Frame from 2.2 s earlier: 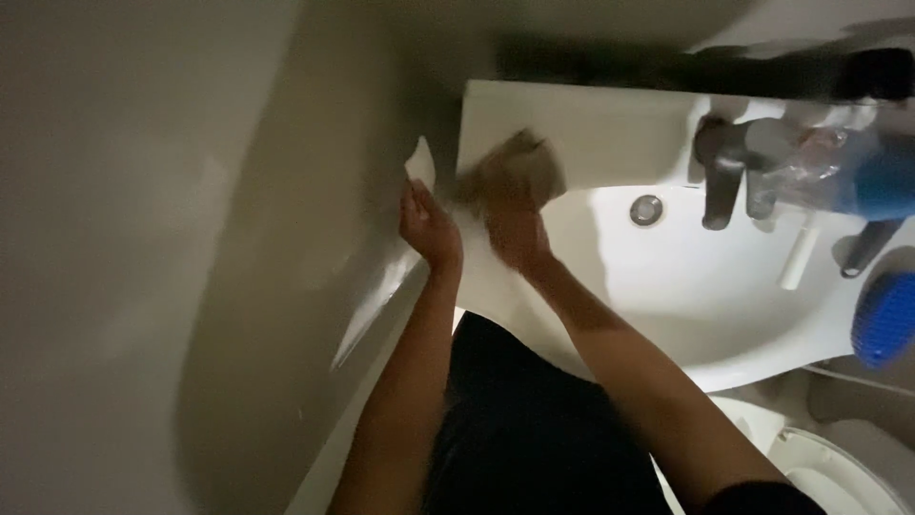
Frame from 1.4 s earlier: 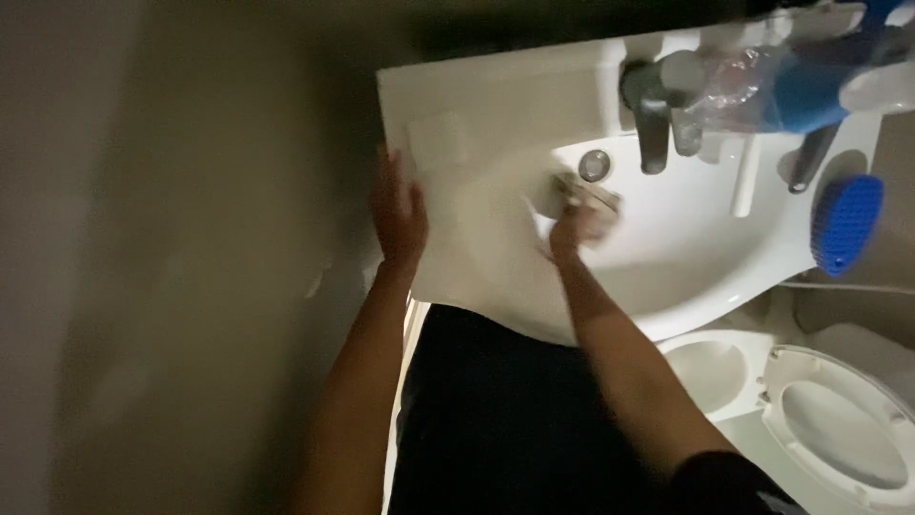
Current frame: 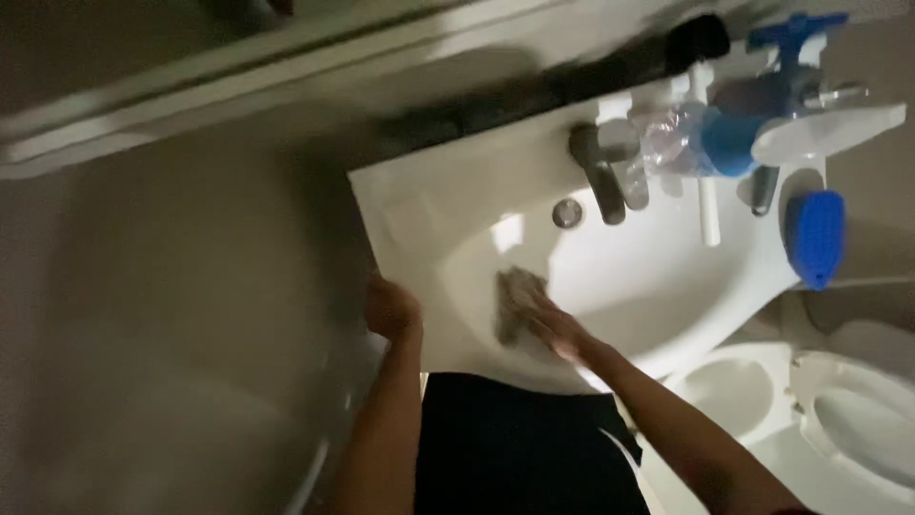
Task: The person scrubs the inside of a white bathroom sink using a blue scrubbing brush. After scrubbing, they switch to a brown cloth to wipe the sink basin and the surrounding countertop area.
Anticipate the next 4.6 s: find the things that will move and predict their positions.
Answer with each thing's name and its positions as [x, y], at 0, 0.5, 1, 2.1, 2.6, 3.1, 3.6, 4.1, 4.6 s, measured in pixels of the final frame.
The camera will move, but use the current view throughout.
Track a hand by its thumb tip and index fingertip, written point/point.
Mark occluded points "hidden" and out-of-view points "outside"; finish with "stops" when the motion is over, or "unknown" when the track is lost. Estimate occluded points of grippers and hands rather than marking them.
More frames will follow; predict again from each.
brown cloth: [518, 300] [570, 348] [503, 367] [686, 328] [694, 309] [676, 297] [585, 370] [578, 343] [397, 275]
left hand: [381, 285]/[394, 298] [373, 281]/[383, 293] [371, 295]/[387, 306] [360, 307]/[373, 317] [371, 335]/[377, 332] [427, 376]/[399, 389] [467, 376]/[442, 376] [485, 406]/[483, 400] [456, 425]/[461, 417]
right hand: [530, 306]/[519, 293] [548, 349]/[550, 341] [517, 384]/[504, 368] [670, 355]/[695, 338] [698, 355]/[697, 334] [710, 321]/[701, 314] [602, 402]/[572, 402] [596, 362]/[566, 368] [410, 289]/[404, 287]

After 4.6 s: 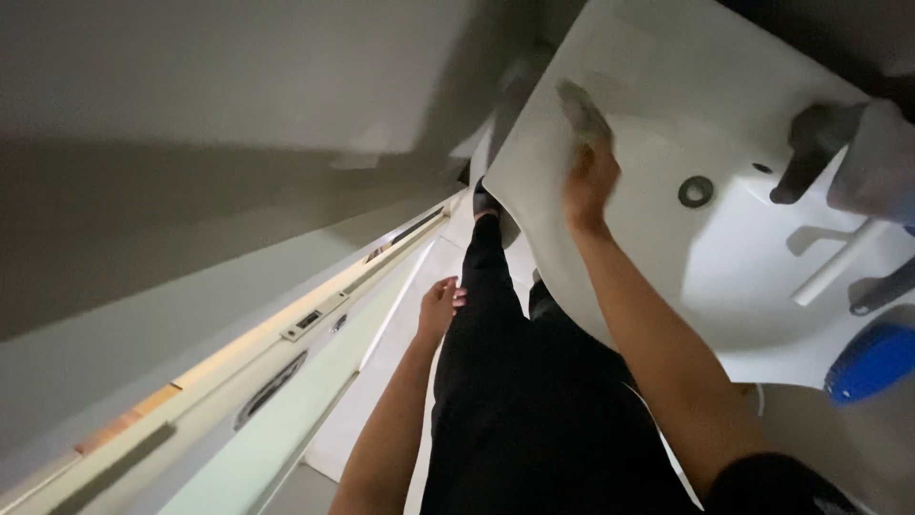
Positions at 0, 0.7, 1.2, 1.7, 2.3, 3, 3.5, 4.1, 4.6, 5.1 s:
brown cloth: [583, 114] [631, 344] [597, 310] [738, 350] [705, 339] [648, 321] [556, 219] [705, 261] [601, 221] [677, 336]
left hand: [451, 280]/[455, 279] [493, 238]/[467, 220] [509, 245]/[479, 220] [502, 243]/[487, 227] [477, 229]/[480, 230] [489, 244]/[465, 221] [486, 238]/[501, 241] [464, 244]/[489, 240] [469, 233]/[470, 246] [481, 253]/[466, 246]
right hand: [579, 138]/[575, 131] [626, 334]/[627, 353] [579, 318]/[589, 311] [716, 372]/[730, 361] [694, 358]/[697, 348] [643, 329]/[641, 328] [556, 233]/[560, 250] [677, 254]/[693, 245] [585, 235]/[590, 220] [640, 331]/[640, 327]

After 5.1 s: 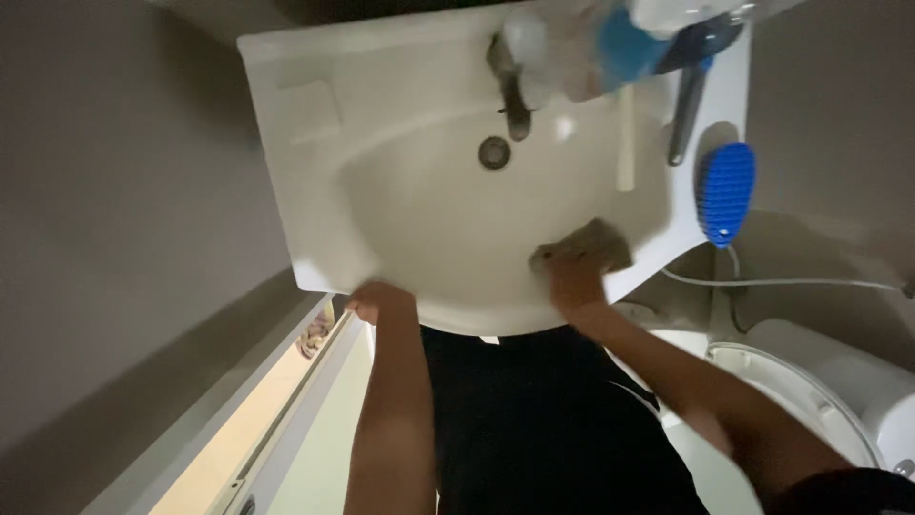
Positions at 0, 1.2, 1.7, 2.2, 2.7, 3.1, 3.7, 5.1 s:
brown cloth: [583, 250] hidden [591, 268] [770, 216] [783, 64] [795, 95] [766, 177] [813, 101]
blue scrubbing brush: [725, 193] [729, 202] [425, 110] [484, 50] [536, 106] stops
left hand: [389, 295]/[374, 298] [686, 197]/[714, 169] [457, 129]/[399, 118] [499, 94]/[430, 49] [484, 268]/[451, 284] [548, 310]/[541, 323] [562, 286]/[552, 303] [587, 288]/[565, 317]
right hand: [551, 268]/[551, 264] [587, 286]/[578, 263] [596, 305]/[581, 287] [767, 230]/[776, 227] [772, 110]/[780, 74] [805, 120]/[785, 116] [784, 195]/[761, 185] [822, 125]/[799, 131]

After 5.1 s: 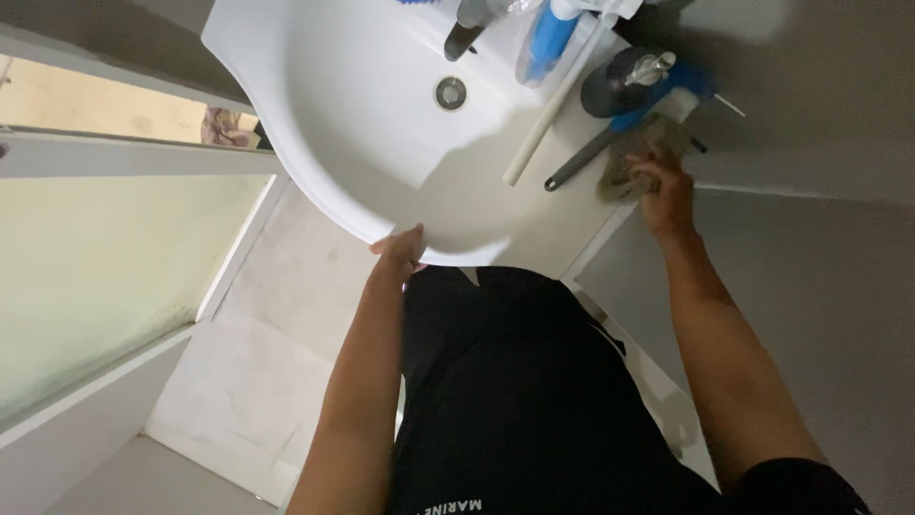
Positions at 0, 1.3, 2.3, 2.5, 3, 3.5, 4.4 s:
brown cloth: [640, 160] [613, 198] [556, 266] [607, 216] [546, 265] [552, 263] [279, 61]
left hand: [416, 228]/[386, 246] [408, 231]/[385, 258] [417, 238]/[400, 259] [413, 238]/[401, 255] [418, 240]/[389, 263] [426, 249]/[383, 263] [304, 273]/[316, 270]
right hand: [638, 186]/[621, 179] [610, 219]/[607, 223] [566, 285]/[552, 280] [610, 234]/[604, 239] [559, 290]/[539, 270] [553, 287]/[525, 274] [288, 97]/[256, 88]

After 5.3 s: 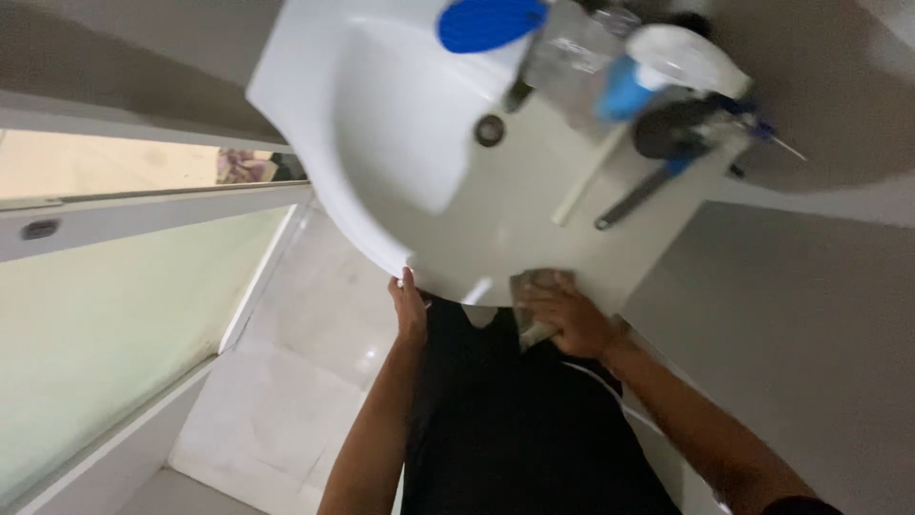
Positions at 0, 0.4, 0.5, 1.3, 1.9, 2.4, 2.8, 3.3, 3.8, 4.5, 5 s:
brown cloth: [540, 303] [679, 241] [704, 212] [606, 295] [441, 232] [412, 54] [381, 219] [620, 284] [639, 266] [653, 260] [543, 308]
left hand: [404, 266]/[396, 278] [424, 257]/[395, 272] [423, 260]/[393, 273] [434, 271]/[408, 284] [407, 280]/[406, 278] [378, 267]/[391, 263] [380, 267]/[392, 267] [633, 470]/[677, 426] outside [431, 344]/[417, 378] [357, 288]/[365, 293]
right hand: [542, 326]/[530, 318] [673, 261]/[669, 238] [698, 236]/[694, 207] [604, 324]/[586, 297] [435, 241]/[435, 216] [402, 75]/[417, 75] [386, 226]/[381, 203] [629, 311]/[613, 290] [644, 291]/[634, 268] [647, 285]/[642, 258] [543, 331]/[533, 313]

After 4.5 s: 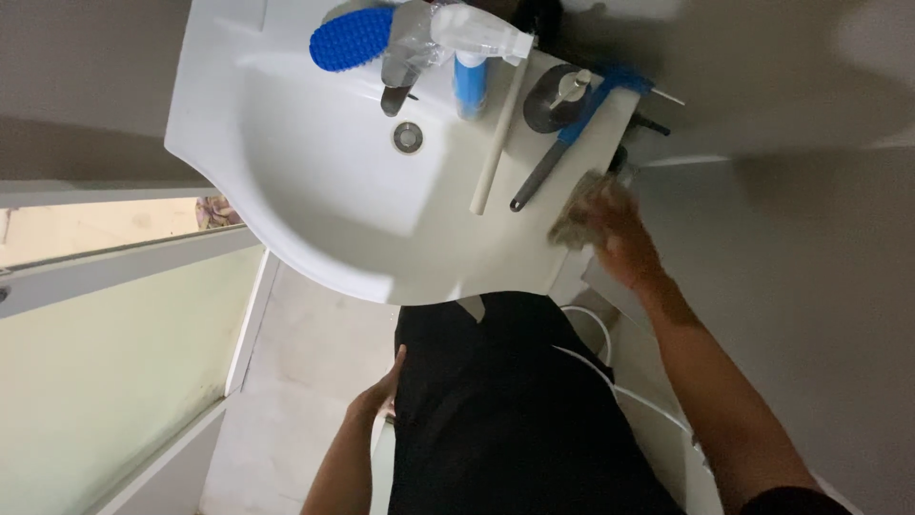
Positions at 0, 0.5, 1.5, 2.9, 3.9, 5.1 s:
brown cloth: [586, 210] [494, 282] [488, 278] [579, 224] [601, 223] [562, 259]
left hand: [402, 341]/[402, 379] [323, 303]/[336, 307] [341, 245]/[306, 263] [404, 285]/[384, 266] [390, 265]/[352, 292] [391, 265]/[350, 292]
right hand: [588, 237]/[573, 210] [499, 305]/[484, 289] [481, 288]/[474, 273] [588, 249]/[575, 229] [613, 240]/[595, 225] [564, 280]/[551, 269]

